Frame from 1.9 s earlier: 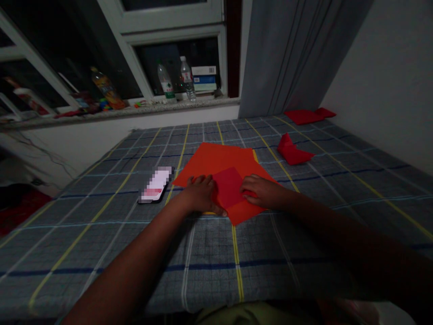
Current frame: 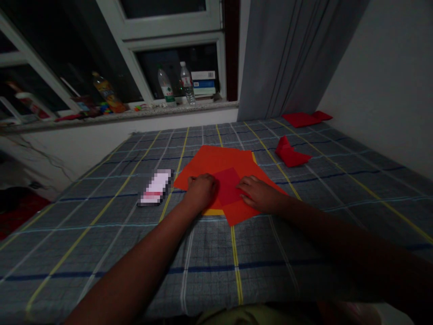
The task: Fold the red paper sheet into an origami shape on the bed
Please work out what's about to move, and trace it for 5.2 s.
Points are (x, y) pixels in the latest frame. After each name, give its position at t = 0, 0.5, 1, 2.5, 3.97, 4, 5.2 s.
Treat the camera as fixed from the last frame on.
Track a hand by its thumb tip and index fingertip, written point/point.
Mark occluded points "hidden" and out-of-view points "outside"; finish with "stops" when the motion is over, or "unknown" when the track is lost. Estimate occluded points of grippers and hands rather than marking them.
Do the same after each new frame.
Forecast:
red paper sheet: (226, 188) (228, 187) (228, 185) (229, 182) (229, 176) (229, 176) (230, 186)
left hand: (215, 183)/(215, 184) (220, 188)/(216, 187) (236, 204)/(228, 186) (232, 196)/(230, 189) (217, 179)/(220, 174) (217, 179)/(219, 175) (232, 205)/(232, 187)
right hand: (241, 195)/(236, 192) (242, 195)/(236, 191) (242, 196)/(237, 191) (241, 198)/(236, 191) (246, 193)/(238, 194) (246, 194)/(238, 194) (251, 194)/(246, 196)

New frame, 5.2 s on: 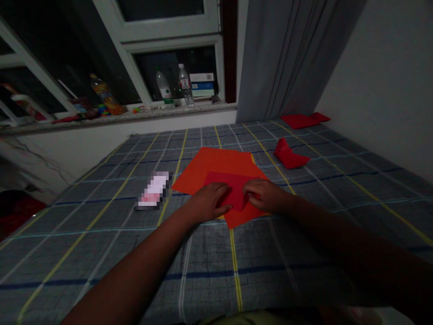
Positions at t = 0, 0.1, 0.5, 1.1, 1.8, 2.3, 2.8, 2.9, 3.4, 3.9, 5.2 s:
right hand: (250, 196)/(245, 198) (248, 194)/(241, 194) (245, 191)/(238, 192) (240, 199)/(236, 191) (238, 199)/(234, 188) (238, 204)/(231, 193) (239, 204)/(231, 192) (241, 204)/(231, 192) (240, 209)/(232, 193) (240, 198)/(232, 193) (239, 197)/(233, 192)

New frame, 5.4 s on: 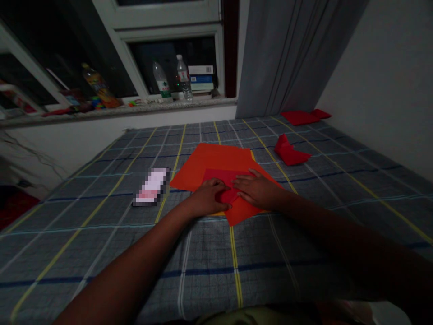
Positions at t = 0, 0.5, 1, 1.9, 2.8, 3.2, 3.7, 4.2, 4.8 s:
left hand: (230, 206)/(230, 191) (228, 200)/(229, 190) (229, 203)/(229, 190) (229, 204)/(229, 190) (229, 204)/(232, 188) (229, 201)/(230, 185) stops
right hand: (239, 193)/(231, 188) (239, 193)/(231, 187) (239, 193)/(232, 186) (238, 193)/(233, 186) (239, 193)/(232, 184) (239, 192)/(232, 185) (238, 204)/(230, 198) (240, 198)/(238, 196) (253, 179)/(256, 180)

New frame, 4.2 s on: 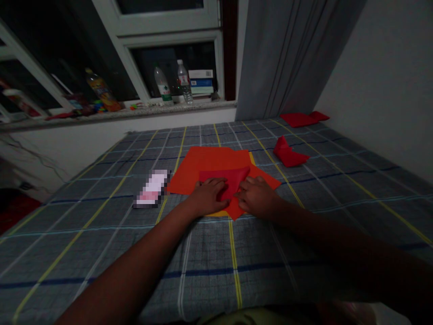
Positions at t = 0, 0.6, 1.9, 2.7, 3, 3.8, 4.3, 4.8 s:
left hand: (229, 202)/(228, 184) (229, 202)/(228, 186) (224, 199)/(228, 187) (227, 207)/(229, 187) (225, 207)/(231, 192) (222, 194)/(224, 177) (225, 193)/(224, 187) (227, 202)/(228, 189)
right hand: (239, 200)/(238, 198) (252, 180)/(255, 181) (231, 200)/(237, 184) (245, 182)/(241, 176) (239, 196)/(229, 188) (234, 204)/(231, 191) (232, 203)/(230, 192) (234, 199)/(230, 188)

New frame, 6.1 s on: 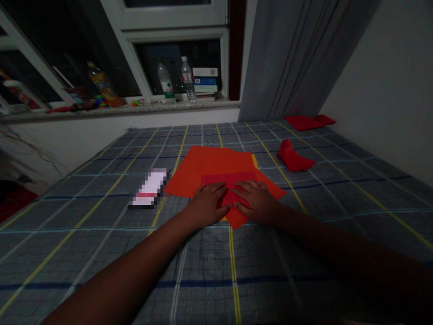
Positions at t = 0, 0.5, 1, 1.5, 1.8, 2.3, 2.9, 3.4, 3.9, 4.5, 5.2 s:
left hand: (230, 206)/(230, 189) (230, 203)/(229, 189) (230, 204)/(230, 190) (231, 206)/(230, 191) (231, 206)/(230, 191) (227, 203)/(228, 188) (207, 188)/(209, 180) (205, 185)/(209, 179) (202, 185)/(207, 178) (234, 207)/(230, 192) (219, 203)/(229, 196)
right hand: (236, 204)/(231, 190) (235, 208)/(232, 190) (234, 208)/(232, 192) (234, 211)/(230, 193) (234, 211)/(230, 191) (233, 212)/(228, 192) (234, 212)/(228, 192) (233, 211)/(228, 193) (233, 212)/(228, 193) (233, 209)/(228, 189) (251, 195)/(239, 183)

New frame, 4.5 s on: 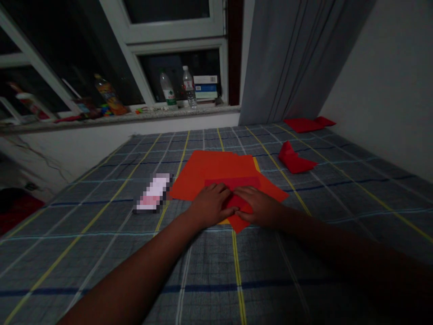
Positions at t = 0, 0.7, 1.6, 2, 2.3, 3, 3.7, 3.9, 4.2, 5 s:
red paper sheet: (231, 190) (234, 193) (237, 208) (236, 210) (236, 210) (233, 207) (232, 194) stops
left hand: (238, 210)/(232, 195) (222, 206)/(232, 200) (223, 206)/(233, 202) (224, 206)/(235, 201) (222, 215)/(234, 203) (226, 219)/(232, 201) (228, 213)/(229, 199) (229, 215)/(229, 199) (228, 213)/(229, 199) (226, 209)/(229, 199)
right hand: (236, 213)/(231, 192) (253, 198)/(241, 186) (252, 197)/(237, 190) (249, 200)/(236, 194) (249, 200)/(237, 194) (248, 197)/(241, 191) (245, 203)/(235, 194) (244, 205)/(236, 195) (243, 207)/(234, 197) (241, 209)/(236, 198)

